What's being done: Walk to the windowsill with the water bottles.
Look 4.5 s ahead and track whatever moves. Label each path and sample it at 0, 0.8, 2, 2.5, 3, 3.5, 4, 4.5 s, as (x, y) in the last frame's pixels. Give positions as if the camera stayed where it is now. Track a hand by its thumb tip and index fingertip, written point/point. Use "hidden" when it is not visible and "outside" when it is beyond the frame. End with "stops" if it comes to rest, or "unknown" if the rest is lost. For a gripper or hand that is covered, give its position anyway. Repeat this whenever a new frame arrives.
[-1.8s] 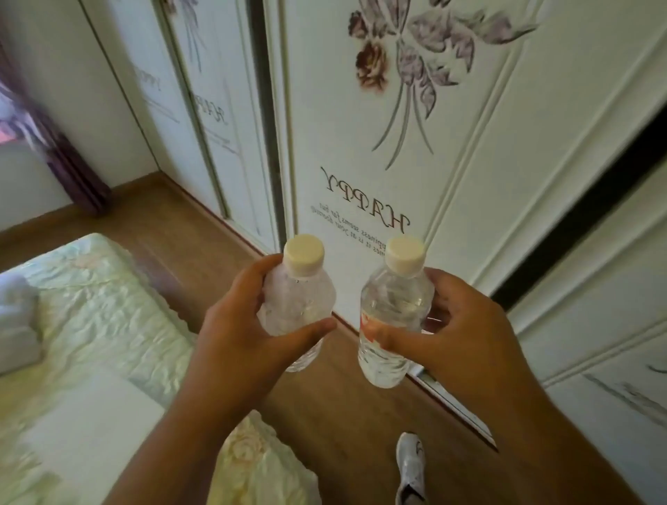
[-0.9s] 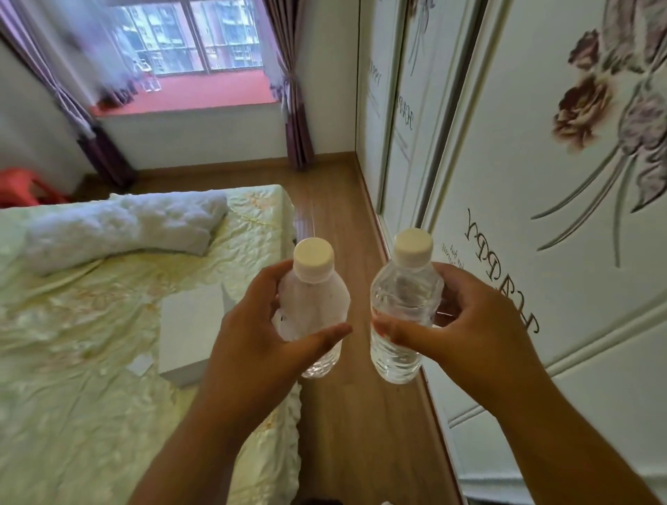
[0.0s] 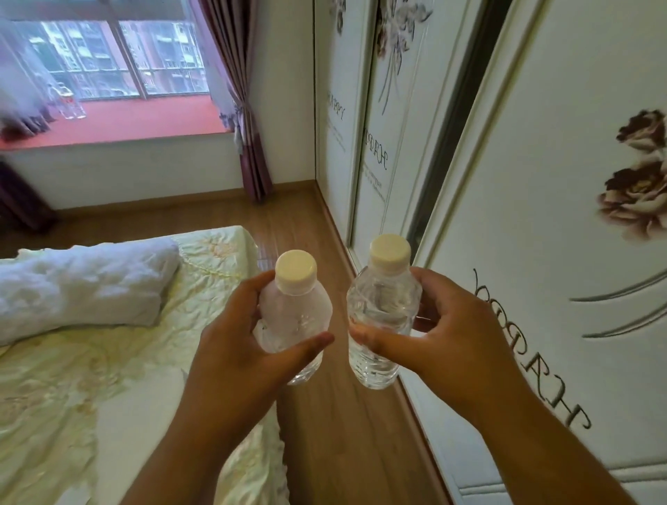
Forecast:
cloudy plastic water bottle with white cap: (296, 314) (254, 183) (259, 92) (234, 87) (249, 65) (266, 55) (250, 49) (217, 48)
clear water bottle with red label: (382, 310) (307, 175) (292, 98) (267, 91) (274, 67) (288, 55) (272, 46) (237, 48)
left hand: (337, 349)/(290, 274) (284, 202)/(251, 160) (275, 101)/(257, 80) (248, 95)/(232, 76) (263, 74)/(246, 55) (279, 63)/(262, 46) (262, 55)/(247, 42) (228, 54)/(214, 41)
right hand: (360, 332)/(384, 271) (300, 184)/(308, 163) (283, 100)/(295, 91) (259, 94)/(269, 86) (270, 68)/(275, 61) (284, 56)/(286, 51) (266, 46)/(273, 44) (233, 50)/(237, 46)

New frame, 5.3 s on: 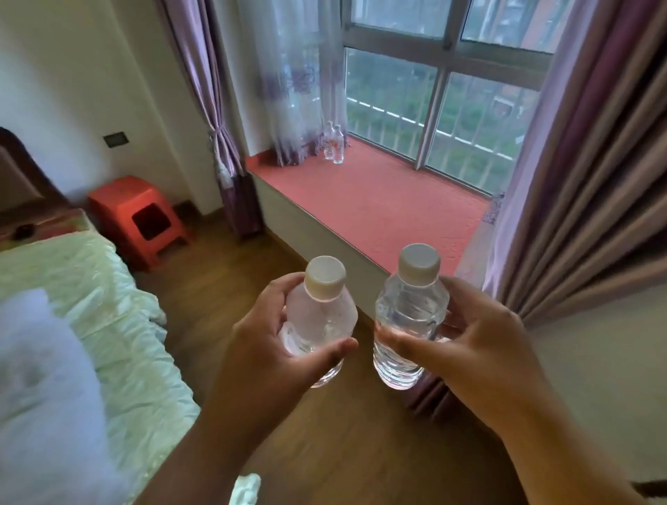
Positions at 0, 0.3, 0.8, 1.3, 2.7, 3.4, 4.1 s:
cloudy plastic water bottle with white cap: (320, 319) (305, 316) (284, 267) (182, 204) (179, 106) (177, 82) (193, 62)
clear water bottle with red label: (409, 315) (379, 301) (344, 257) (233, 200) (207, 102) (202, 86) (217, 66)
left hand: (359, 359)/(319, 283) (347, 346)/(298, 280) (318, 285)/(278, 237) (210, 223)/(178, 182) (200, 121)/(176, 92) (188, 93)/(177, 73) (203, 71)/(193, 56)
right hand: (384, 350)/(406, 279) (364, 334)/(372, 269) (328, 282)/(341, 234) (217, 220)/(235, 184) (200, 112)/(203, 95) (193, 93)/(205, 80) (208, 67)/(220, 61)

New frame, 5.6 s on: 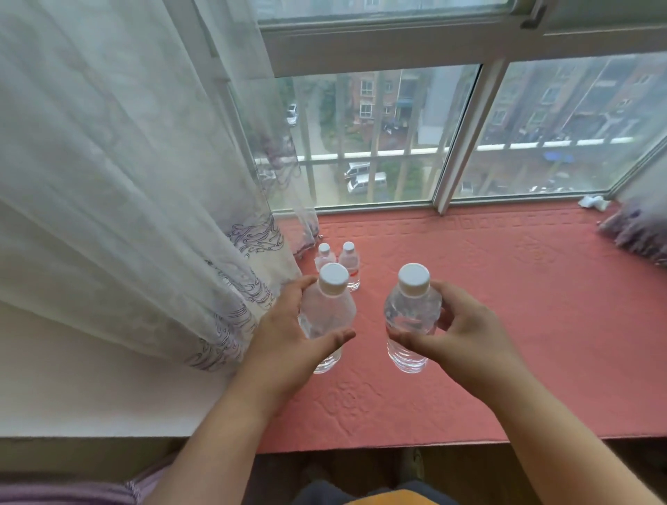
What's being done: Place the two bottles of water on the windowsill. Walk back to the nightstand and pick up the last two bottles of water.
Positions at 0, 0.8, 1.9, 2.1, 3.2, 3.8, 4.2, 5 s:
cloudy plastic water bottle with white cap: (327, 315) (332, 288) (327, 284) (326, 285) (325, 286) (328, 294) stops
clear water bottle with red label: (412, 318) (377, 295) (348, 284) (349, 284) (350, 281) (352, 291) stops
left hand: (356, 337)/(325, 281) (340, 302)/(334, 270) (332, 294)/(321, 275) (333, 293)/(320, 276) (335, 299)/(312, 276) (359, 261)/(335, 260) (399, 224)/(377, 195) outside
right hand: (393, 342)/(407, 291) (369, 307)/(375, 280) (344, 291)/(348, 275) (346, 289)/(348, 272) (353, 286)/(353, 274) (374, 242)/(390, 223) (425, 209)/(449, 170) outside

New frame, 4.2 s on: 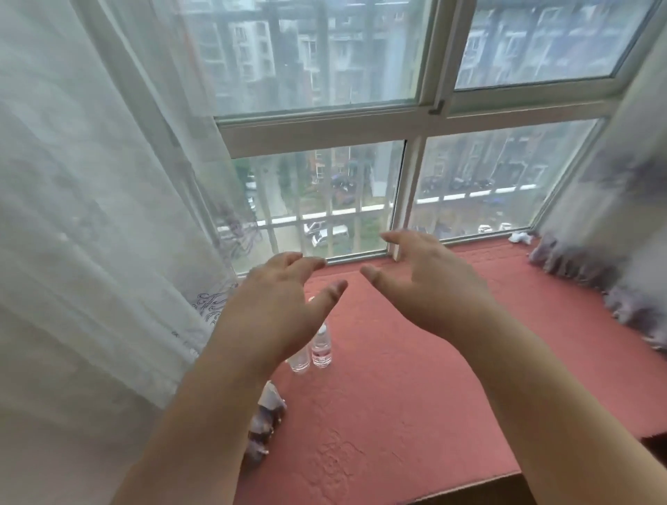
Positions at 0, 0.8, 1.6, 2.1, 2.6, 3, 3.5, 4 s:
left hand: (344, 279)/(326, 256) outside unknown
right hand: (363, 265)/(380, 231) outside unknown

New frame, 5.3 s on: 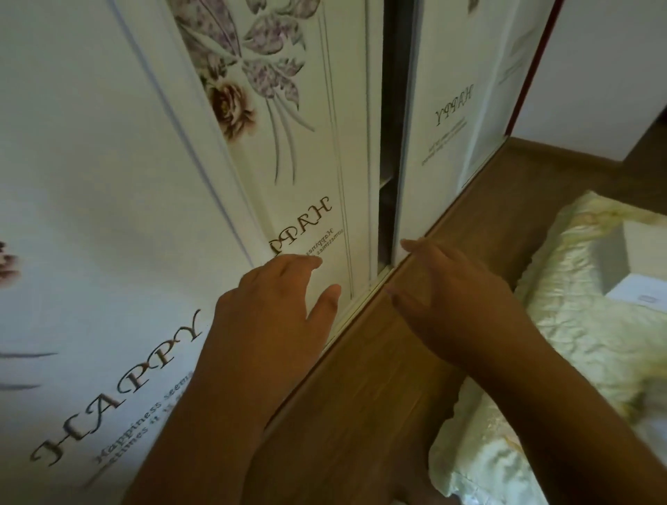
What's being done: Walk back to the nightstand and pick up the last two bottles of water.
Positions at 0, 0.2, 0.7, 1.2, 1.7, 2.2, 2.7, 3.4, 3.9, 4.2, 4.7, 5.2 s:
left hand: (337, 282)/(320, 253) (385, 243)/(368, 219) (395, 159)/(391, 143) (392, 147)/(391, 137) (463, 107)/(456, 103) (525, 90)/(515, 84) (542, 62)/(535, 59) (565, 30)/(560, 27) (599, 12)/(590, 11) (608, 13)/(600, 12) outside outside
right hand: (379, 281)/(400, 235) (425, 255)/(451, 218) (437, 177)/(474, 156) (425, 162)/(458, 147) (490, 121)/(520, 109) (558, 95)/(588, 84) (575, 65)/(604, 57) (587, 35)/(612, 27) (625, 13)/(641, 5) (633, 14)/(651, 4) outside outside

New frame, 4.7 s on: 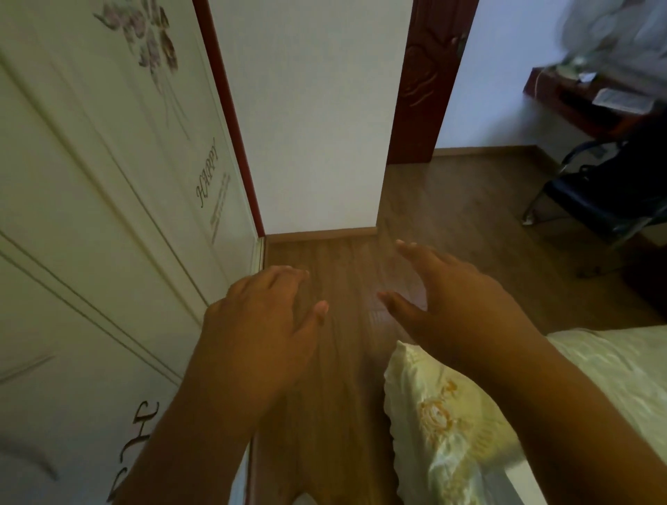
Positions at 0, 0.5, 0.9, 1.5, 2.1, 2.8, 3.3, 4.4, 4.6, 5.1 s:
left hand: (323, 296)/(302, 263) (256, 228)/(245, 212) (275, 155)/(263, 146) (340, 106)/(330, 108) (369, 78)/(370, 75) (440, 93)/(450, 90) (495, 95)/(506, 94) (565, 73)/(581, 75) (578, 74)/(593, 75) (644, 71)/(658, 69)
right hand: (376, 288)/(394, 232) (297, 227)/(317, 190) (305, 159)/(318, 134) (358, 118)/(373, 100) (381, 87)/(404, 75) (448, 102)/(476, 97) (507, 102)/(539, 101) (575, 79)/(609, 78) (589, 82)/(622, 80) (659, 80)/outside

